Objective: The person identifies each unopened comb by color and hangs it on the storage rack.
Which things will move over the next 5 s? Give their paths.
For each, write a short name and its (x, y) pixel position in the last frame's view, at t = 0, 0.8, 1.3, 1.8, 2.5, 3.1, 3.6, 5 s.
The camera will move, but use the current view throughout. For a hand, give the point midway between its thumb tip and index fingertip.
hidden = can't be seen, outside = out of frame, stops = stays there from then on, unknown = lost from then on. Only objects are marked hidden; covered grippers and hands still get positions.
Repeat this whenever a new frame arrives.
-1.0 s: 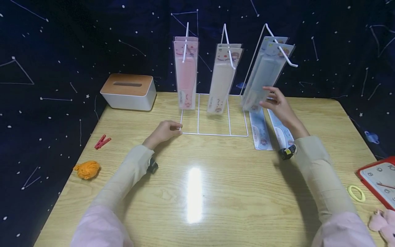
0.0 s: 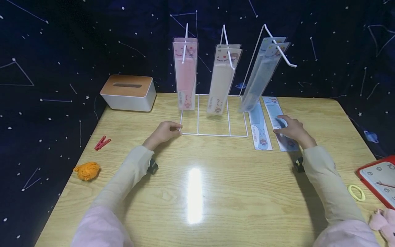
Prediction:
blue comb in package: (279, 122) (287, 128) (307, 109) (292, 109) (284, 110) (270, 87) (265, 82) (265, 82)
blue comb in package: (259, 125) (259, 125) (259, 125) (259, 125) (259, 125) (259, 125) (259, 125) (269, 127)
right hand: (280, 123) (288, 128) (306, 117) (291, 123) (283, 122) (270, 100) (271, 107) (269, 131)

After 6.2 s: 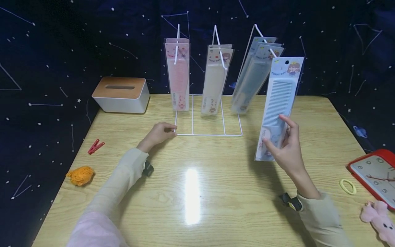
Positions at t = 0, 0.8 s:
blue comb in package: (278, 108) (270, 106)
right hand: (276, 127) (269, 122)

